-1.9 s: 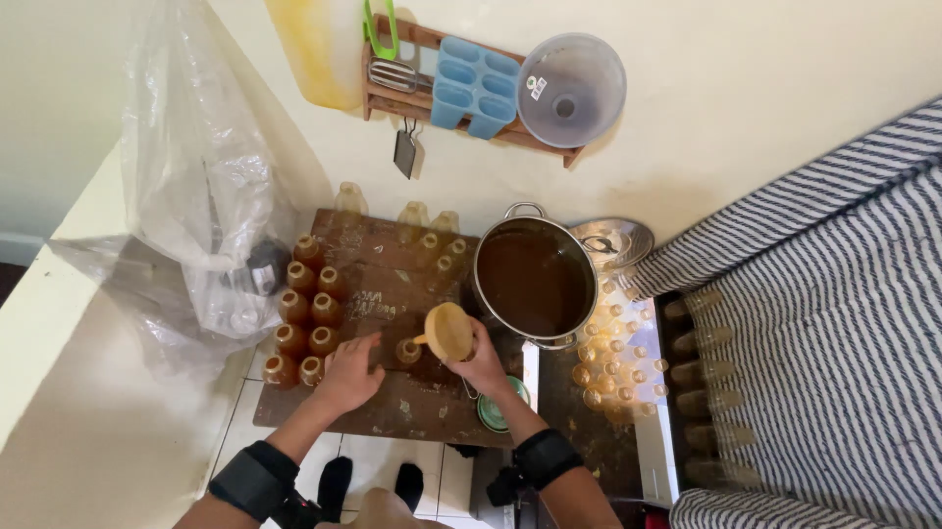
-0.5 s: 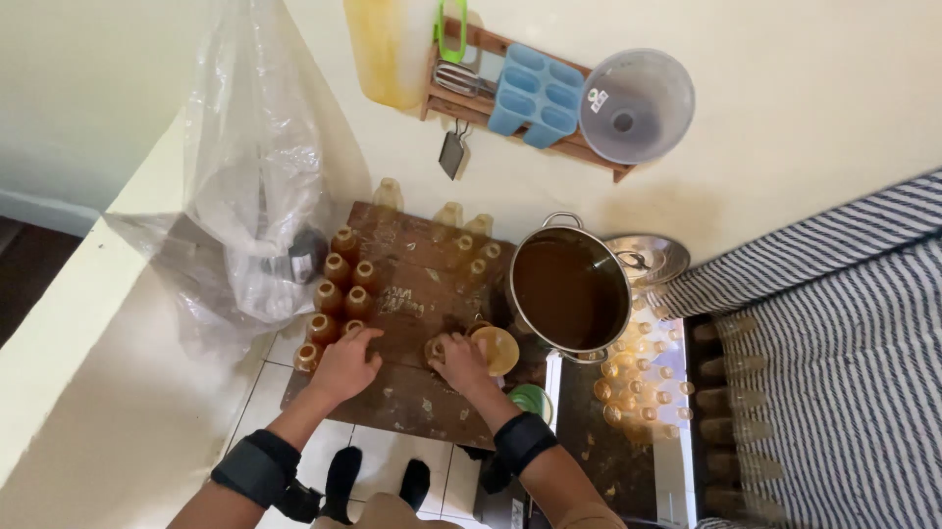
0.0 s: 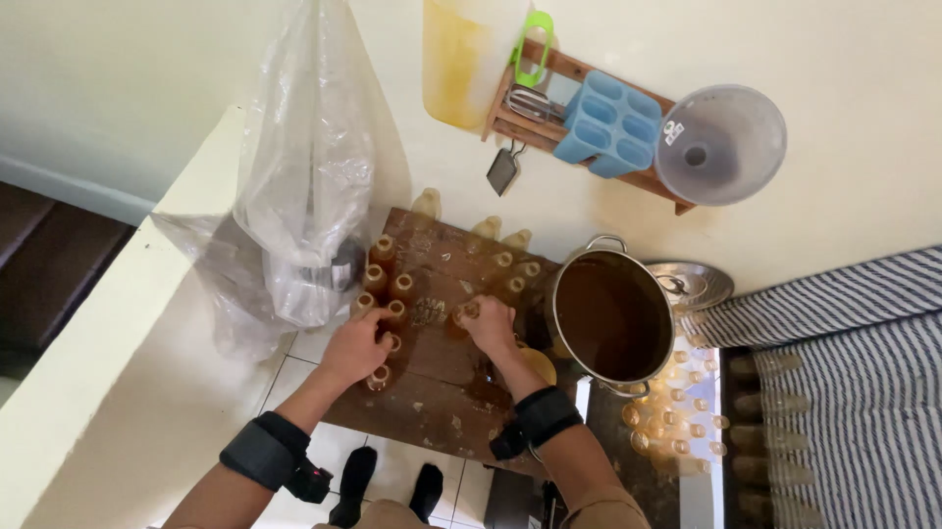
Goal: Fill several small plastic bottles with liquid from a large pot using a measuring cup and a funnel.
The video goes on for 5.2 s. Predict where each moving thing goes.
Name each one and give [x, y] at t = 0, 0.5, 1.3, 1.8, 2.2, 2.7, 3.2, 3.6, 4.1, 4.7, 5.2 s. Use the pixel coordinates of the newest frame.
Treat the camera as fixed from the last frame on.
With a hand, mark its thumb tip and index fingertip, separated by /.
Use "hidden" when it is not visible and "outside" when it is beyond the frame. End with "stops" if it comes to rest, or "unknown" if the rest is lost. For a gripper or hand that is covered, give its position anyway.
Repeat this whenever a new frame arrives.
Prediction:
small yellow funnel: [536, 367] [536, 367] [536, 367] [536, 367] [536, 367] [536, 367] [513, 372] [533, 365] [487, 370] [464, 362] [464, 362]
small plastic bottle: [464, 316] [416, 261] [402, 257] stops
small plastic bottle: [424, 212] [424, 212] [424, 200] [430, 211] [457, 249] [459, 357] [443, 381] [454, 380] hidden hidden hidden
small metal strainer: hidden hidden hidden hidden hidden hidden hidden [558, 401] [558, 401] [515, 363] [534, 359]
left hand: [388, 337]/[389, 313] [367, 315]/[365, 291] [403, 249]/[395, 220] [411, 254]/[403, 221] [450, 279]/[438, 230] [455, 371]/[458, 342] [452, 393]/[450, 367] [462, 393]/[460, 368] [461, 388]/[465, 360] [456, 378]/[455, 352] [418, 411]/[420, 380]
right hand: [461, 317]/[473, 309] [416, 262]/[423, 248] [421, 212]/[432, 186] [425, 215]/[431, 198] [460, 254]/[468, 238] [461, 367]/[471, 344] [499, 390]/[542, 354] [529, 387]/[566, 352] [488, 415]/[531, 347] [517, 417]/[524, 408] [547, 413]/[539, 406]

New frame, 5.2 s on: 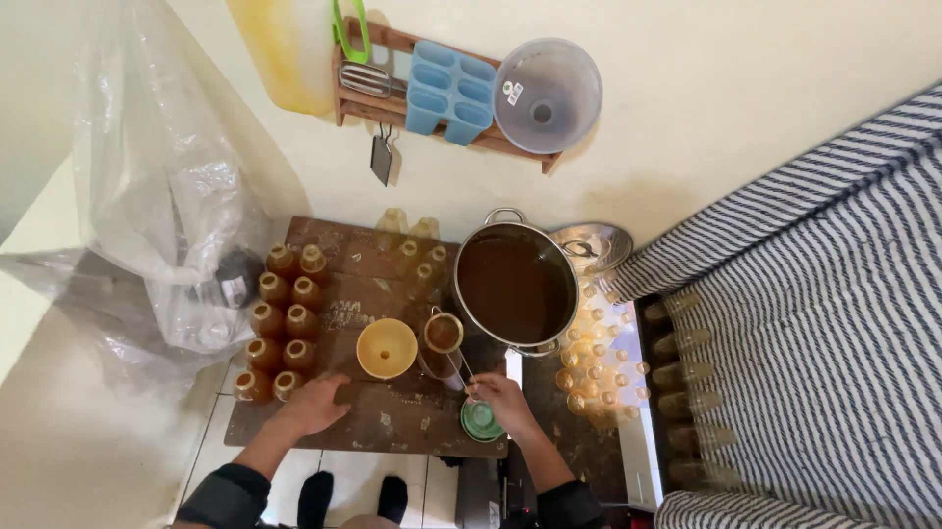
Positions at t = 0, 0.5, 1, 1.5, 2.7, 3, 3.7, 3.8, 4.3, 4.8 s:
small metal strainer: [443, 332] [397, 301] [370, 310] [374, 342] [380, 350] stops
clear plastic measuring cup: [439, 357] [439, 357] [435, 351] [437, 351] [425, 346] [425, 345] [430, 347] [437, 341] [523, 286] [523, 298]
left hand: [346, 408]/[347, 378] [394, 346]/[401, 344] [355, 346]/[368, 347] [354, 375]/[351, 364] [357, 389]/[356, 357] stops
right hand: [478, 385]/[472, 380] [425, 370]/[420, 361] [450, 376]/[456, 365] [454, 378]/[449, 378] [435, 352]/[449, 344] [429, 357]/[445, 355] [440, 356]/[453, 353] [460, 343]/[474, 346] [538, 309]/[542, 310] [516, 315]/[523, 314]

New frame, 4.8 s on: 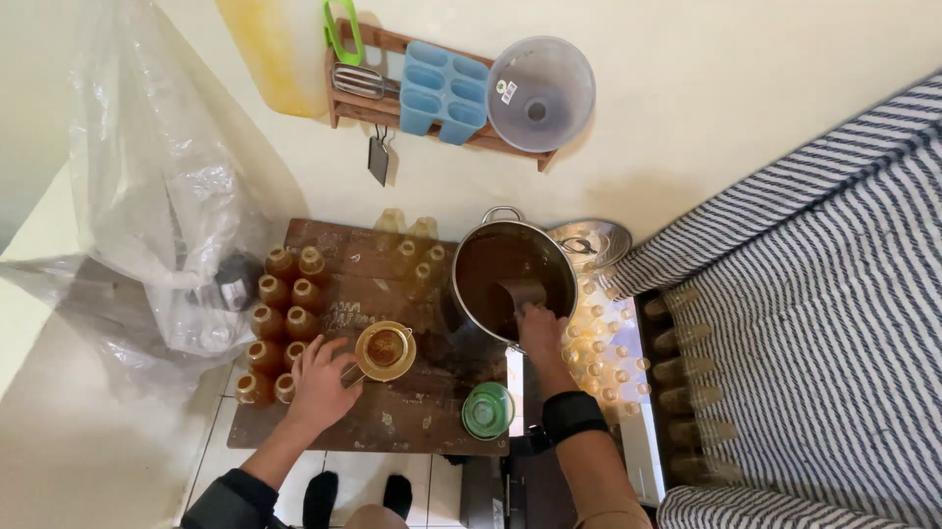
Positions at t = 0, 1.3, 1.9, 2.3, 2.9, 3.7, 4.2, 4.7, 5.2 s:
clear plastic measuring cup: [523, 297] [537, 283] [506, 312] [514, 295] [539, 287] [499, 303] [515, 292] [537, 290] [491, 304]
right hand: [516, 314]/[523, 313] [533, 308]/[540, 308] [518, 309]/[522, 310] [527, 303]/[532, 303] [537, 309]/[543, 306] [514, 307]/[519, 309] [514, 320]/[518, 312] [528, 307]/[534, 301] [507, 306]/[513, 307]

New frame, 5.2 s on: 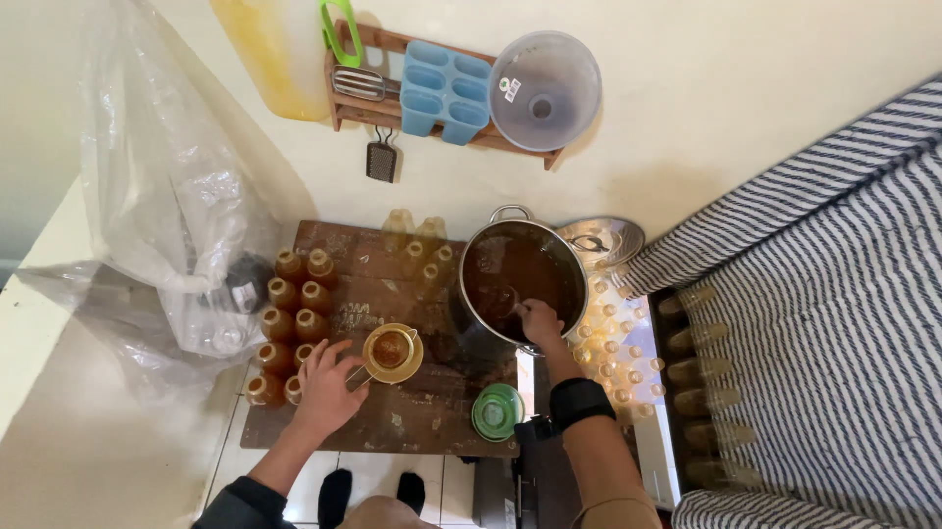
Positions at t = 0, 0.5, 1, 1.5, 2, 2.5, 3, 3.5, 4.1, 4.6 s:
clear plastic measuring cup: [500, 303] [514, 293] [518, 285] [506, 293] [494, 321] [449, 348] [443, 352] stops
right hand: [517, 305]/[523, 306] [537, 298]/[541, 298] [549, 303]/[540, 311] [532, 323]/[527, 332] [528, 350]/[519, 358] [496, 354]/[492, 363] [477, 352]/[481, 358] [469, 352]/[480, 356] [460, 351]/[475, 354] [452, 353]/[465, 348]

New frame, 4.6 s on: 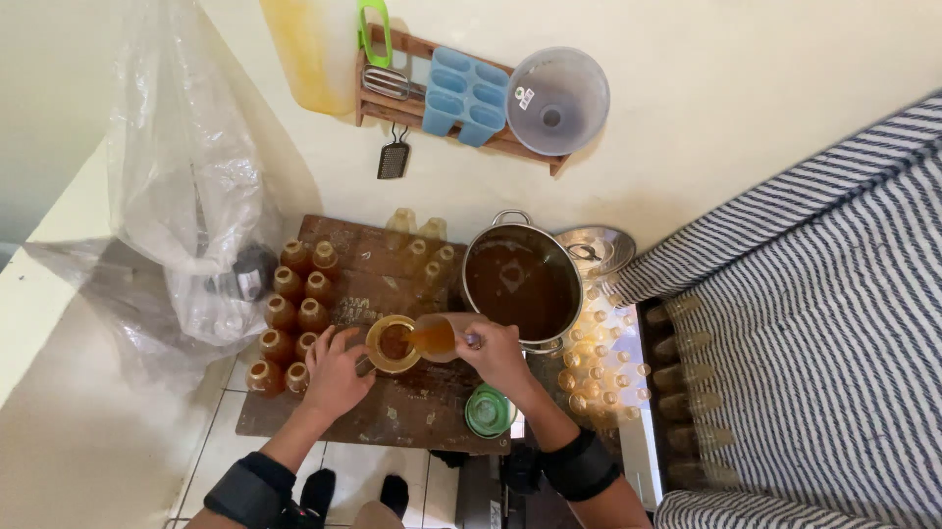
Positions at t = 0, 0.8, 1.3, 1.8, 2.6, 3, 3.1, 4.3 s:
clear plastic measuring cup: [445, 336] [443, 330] [439, 328] [491, 293] [509, 299] [507, 280] [519, 271] [456, 327]
right hand: [459, 341]/[470, 337] [444, 352]/[455, 350] [441, 357]/[455, 356] [532, 310]/[523, 314] [508, 309]/[514, 310] [537, 293]/[530, 301] [552, 288]/[543, 292] [492, 328]/[496, 338]

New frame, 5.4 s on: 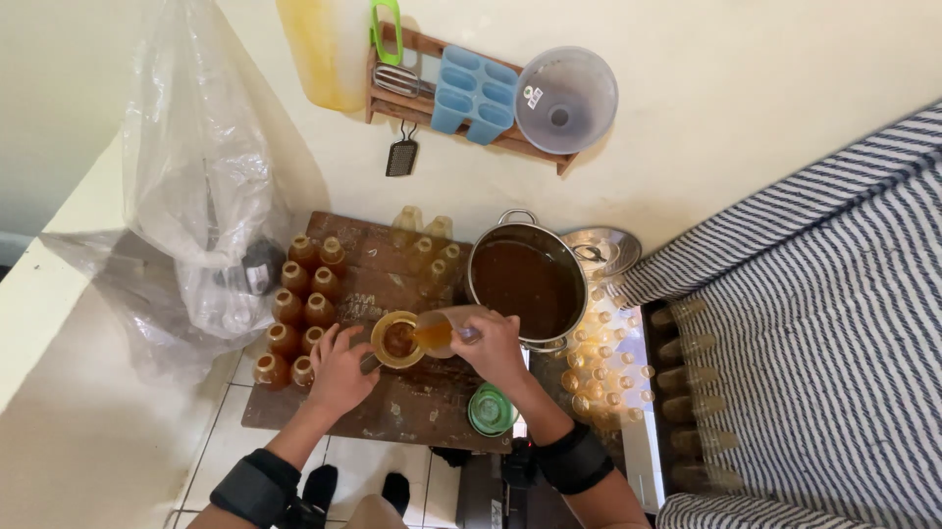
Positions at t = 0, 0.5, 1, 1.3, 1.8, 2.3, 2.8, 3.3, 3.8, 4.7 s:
small metal strainer: [399, 339] [399, 339] [399, 339] [399, 339] [399, 339] [399, 339] [431, 322] [462, 317] [440, 332] [437, 331]
left hand: [374, 376]/[372, 351] [374, 376]/[370, 352] [374, 376]/[371, 350] [371, 373]/[369, 349] [369, 376]/[367, 352] [370, 377]/[367, 351] [402, 362]/[397, 334] [392, 366]/[388, 350] [366, 369]/[363, 352] [370, 369]/[358, 331]
right hand: [456, 339]/[470, 336] [447, 345]/[462, 346] [475, 331]/[486, 336] [501, 340]/[496, 349] [461, 360]/[455, 362] [460, 377]/[470, 369] [421, 348]/[420, 364] [469, 342]/[462, 344] [454, 348]/[449, 357] [424, 357]/[437, 317]

